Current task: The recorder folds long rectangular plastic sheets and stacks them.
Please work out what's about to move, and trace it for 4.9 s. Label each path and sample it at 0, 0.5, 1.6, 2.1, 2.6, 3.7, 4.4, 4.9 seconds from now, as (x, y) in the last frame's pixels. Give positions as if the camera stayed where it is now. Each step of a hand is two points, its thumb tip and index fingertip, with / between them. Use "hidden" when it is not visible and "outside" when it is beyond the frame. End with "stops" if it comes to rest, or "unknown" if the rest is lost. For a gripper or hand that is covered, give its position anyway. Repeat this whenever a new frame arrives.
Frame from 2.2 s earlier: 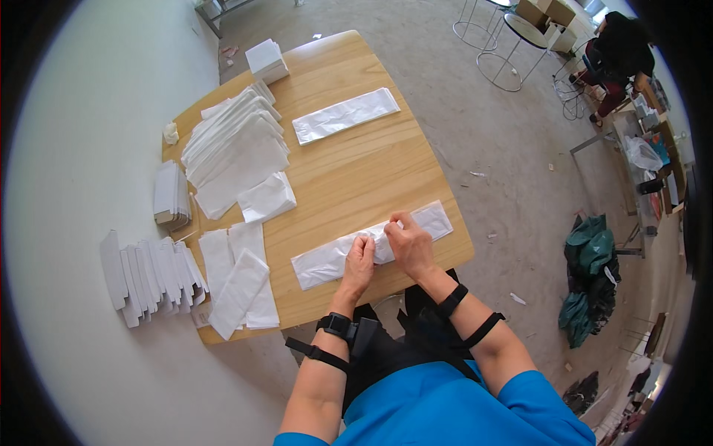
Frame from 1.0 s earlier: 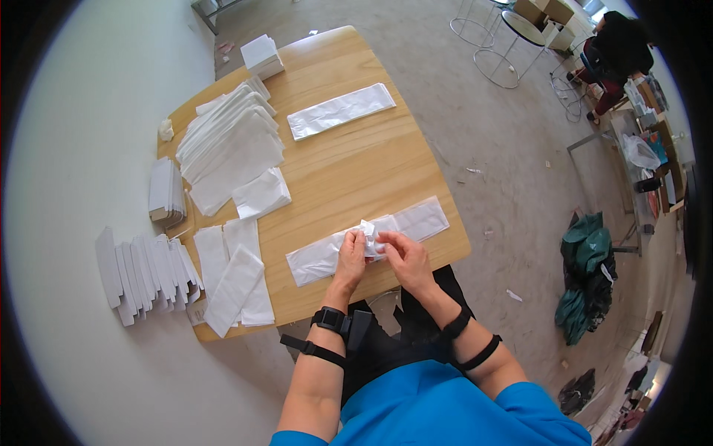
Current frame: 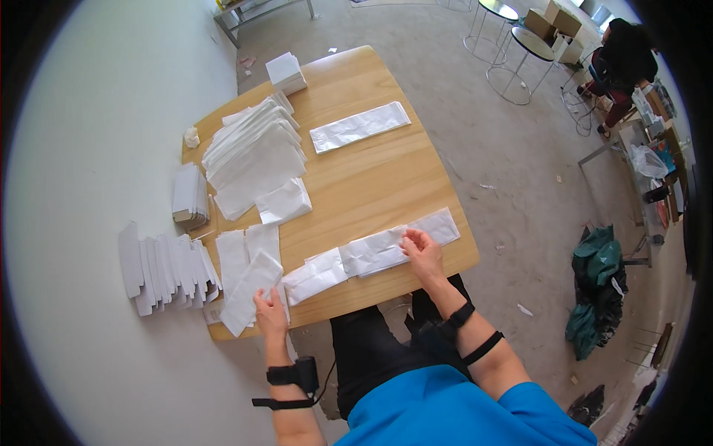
folded bundle of white plastic sheets: (371, 254) (376, 250) (377, 252) (376, 253) (375, 253) (369, 251) (389, 246) (390, 246)
left hand: (272, 291)/(269, 294) (404, 250)/(403, 235) (363, 250)/(338, 236) (358, 252)/(334, 233) (361, 245)/(365, 244) (354, 282)/(326, 255) (367, 287)/(353, 255) (363, 289)/(360, 260)
right hand: (407, 238)/(407, 231) (449, 230)/(457, 228) (411, 237)/(415, 242) (407, 238)/(414, 241) (392, 241)/(391, 243) (405, 238)/(408, 229) (447, 224)/(449, 218) (450, 228)/(454, 222)

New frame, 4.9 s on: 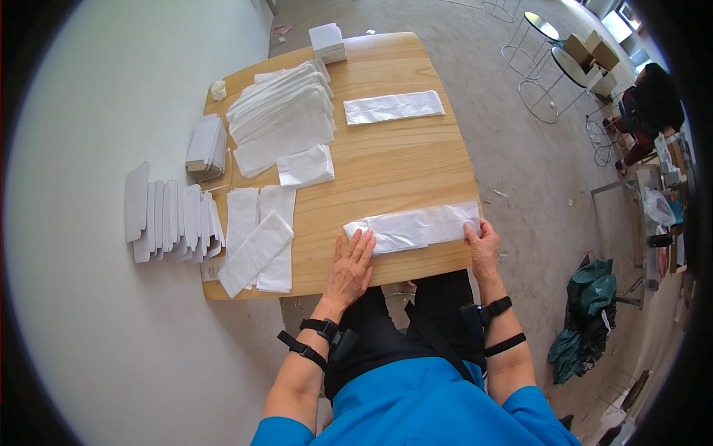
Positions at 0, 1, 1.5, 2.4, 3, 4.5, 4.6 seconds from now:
left hand: (370, 268)/(374, 238) (364, 260)/(362, 241) (327, 245)/(328, 244) (402, 254)/(400, 246) (374, 246)/(374, 235) (421, 236)/(414, 212) (416, 230)/(407, 211)
right hand: (465, 224)/(469, 219) (387, 233)/(384, 228) (386, 231)/(385, 226) (407, 225)/(414, 236) (410, 226)/(418, 231) (463, 222)/(473, 215) (455, 223)/(465, 213)

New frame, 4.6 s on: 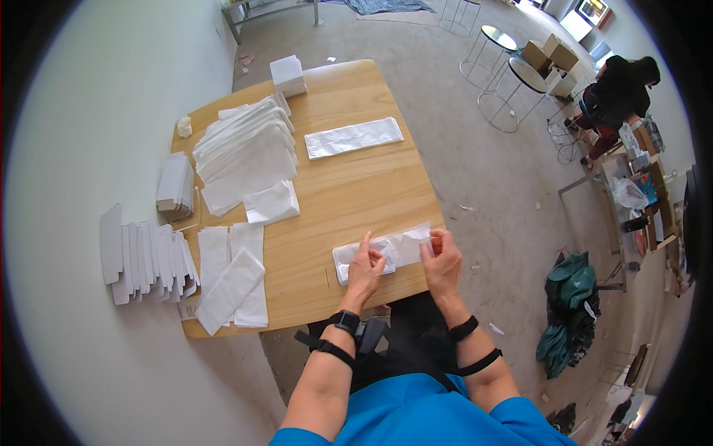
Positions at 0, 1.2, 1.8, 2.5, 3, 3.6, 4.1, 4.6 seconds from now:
folded bundle of white plastic sheets: (379, 253) (365, 261) (366, 261) (371, 258) (369, 263) (368, 262) (368, 262) (372, 271)
left hand: (386, 256)/(376, 238) (344, 262)/(330, 246) (344, 267)/(331, 263) (358, 261)/(349, 259) (352, 270)/(350, 264) (355, 267)/(358, 253) (359, 266)/(361, 251) (363, 275)/(366, 272)
right hand: (423, 246)/(432, 235) (391, 252)/(397, 256) (390, 254)/(399, 251) (388, 253)/(398, 247) (382, 269)/(379, 248) (380, 263)/(373, 246) (380, 264)/(373, 250) (385, 273)/(379, 268)

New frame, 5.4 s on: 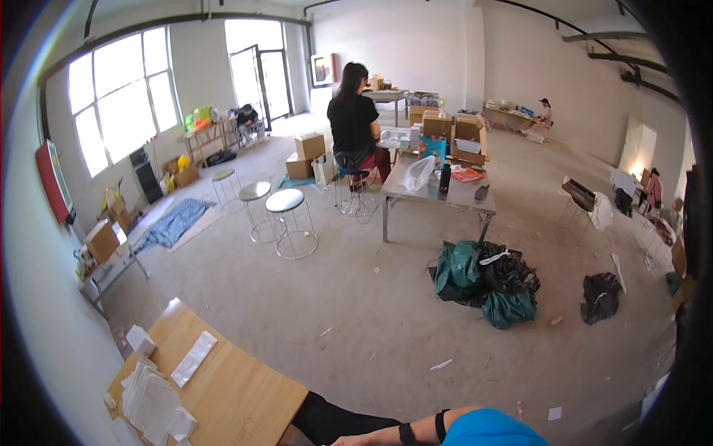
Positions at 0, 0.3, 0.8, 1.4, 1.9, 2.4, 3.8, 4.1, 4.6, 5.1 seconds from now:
folded bundle of white plastic sheets: (301, 441) (323, 445) outside outside outside (215, 400) (196, 395) stops
stack of long white plastic sheets: (194, 358) (194, 358) (194, 358) (194, 358) (194, 358) (194, 358) (201, 359) (196, 360) (233, 413) outside
right hand: outside outside outside outside outside (234, 388)/(233, 388) (202, 368)/(194, 359) (196, 366)/(191, 359) (244, 413)/(242, 403) outside

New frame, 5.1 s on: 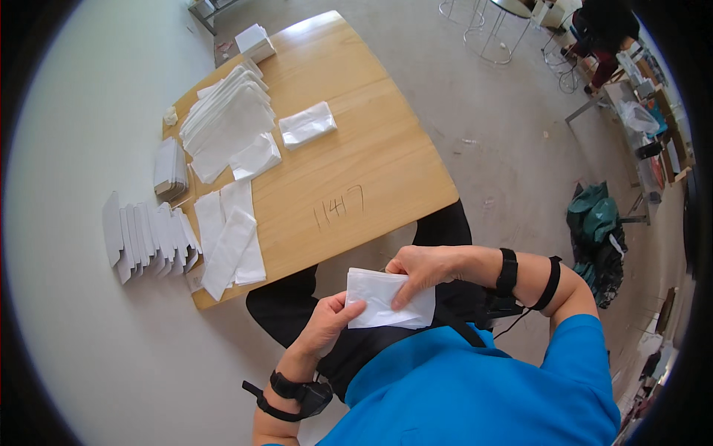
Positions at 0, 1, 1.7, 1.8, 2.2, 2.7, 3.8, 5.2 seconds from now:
stack of long white plastic sheets: (389, 299) (395, 325) (403, 350) (401, 350) (401, 340) (395, 330) (360, 199) (339, 160)
left hand: (360, 300)/(372, 299) (331, 360)/(333, 348) (323, 398)/(339, 399) (325, 397)/(339, 399) (319, 391)/(328, 395) (324, 369)/(324, 360) (313, 218)/(318, 220) (288, 194)/(286, 196)
right hand: (398, 313)/(394, 296) (462, 305)/(462, 301) (487, 325)/(475, 320) (487, 325)/(476, 319) (485, 318)/(488, 309) (472, 310)/(483, 295) (412, 172)/(410, 156) (345, 145)/(352, 138)

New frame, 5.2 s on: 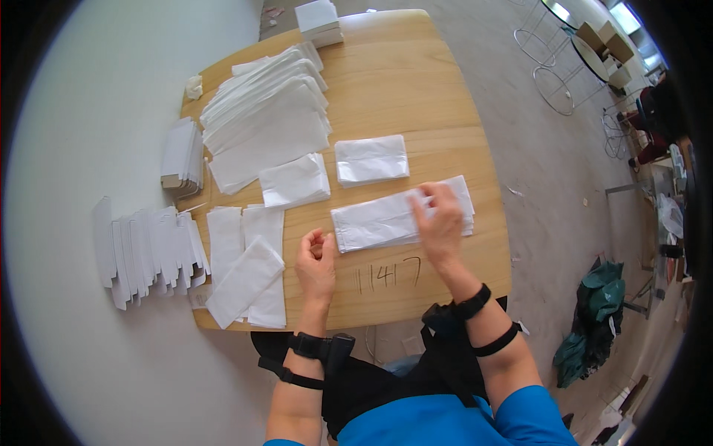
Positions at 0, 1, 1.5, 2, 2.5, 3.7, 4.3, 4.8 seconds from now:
single long white plastic sheet: hidden hidden hidden (393, 206) (400, 206) (401, 279) (393, 274) (404, 272)
left hand: (330, 235)/(324, 233) (334, 230)/(340, 221) (314, 254)/(315, 242) (345, 222)/(334, 223) (337, 215)/(333, 218) (428, 300)/(425, 293) (444, 276)/(439, 275) (446, 276)/(444, 278)
right hand: (415, 199)/(425, 192) (475, 198)/(472, 193) (376, 219)/(381, 212) (373, 214)/(377, 211) (472, 195)/(474, 195) (462, 277)/(466, 267) (445, 284)/(448, 278) (457, 286)/(455, 274)

